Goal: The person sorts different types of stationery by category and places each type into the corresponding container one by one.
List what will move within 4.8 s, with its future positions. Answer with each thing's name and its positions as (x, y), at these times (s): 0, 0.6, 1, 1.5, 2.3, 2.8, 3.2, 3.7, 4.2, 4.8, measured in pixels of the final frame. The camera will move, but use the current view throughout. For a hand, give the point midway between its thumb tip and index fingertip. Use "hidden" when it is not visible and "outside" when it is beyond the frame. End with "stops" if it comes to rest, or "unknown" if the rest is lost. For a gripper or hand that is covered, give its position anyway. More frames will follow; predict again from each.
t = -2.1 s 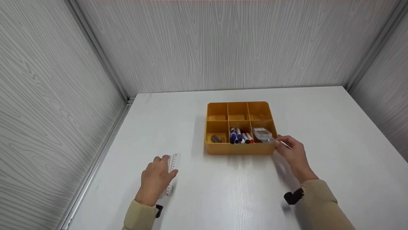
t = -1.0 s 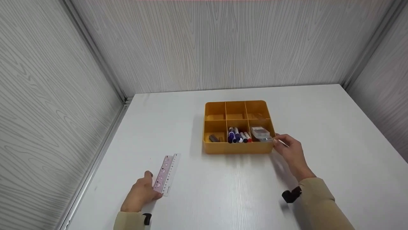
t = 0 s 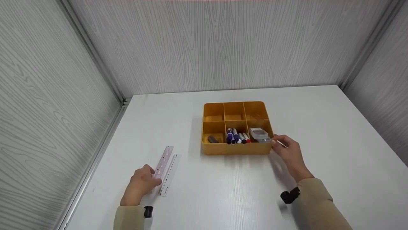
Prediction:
pink ruler: (163, 164) (182, 140) (201, 132) (227, 121) (248, 115) (256, 118) hidden hidden hidden hidden
left hand: (154, 174) (173, 152) (191, 139) (214, 127) (238, 113) (247, 115) (252, 118) (249, 120) (243, 110) (219, 117)

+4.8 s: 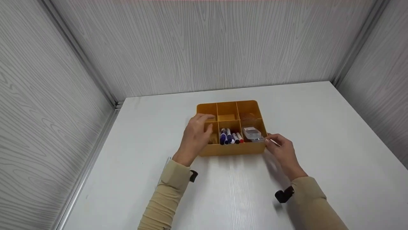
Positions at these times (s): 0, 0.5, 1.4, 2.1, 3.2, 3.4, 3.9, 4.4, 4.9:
clear white ruler: hidden hidden (165, 177) (165, 177) (176, 152) (181, 146) (200, 127) (223, 114) (241, 115)
left hand: (211, 119) (187, 138) (159, 182) (154, 187) (168, 164) (173, 157) (190, 139) (213, 123) (230, 116)

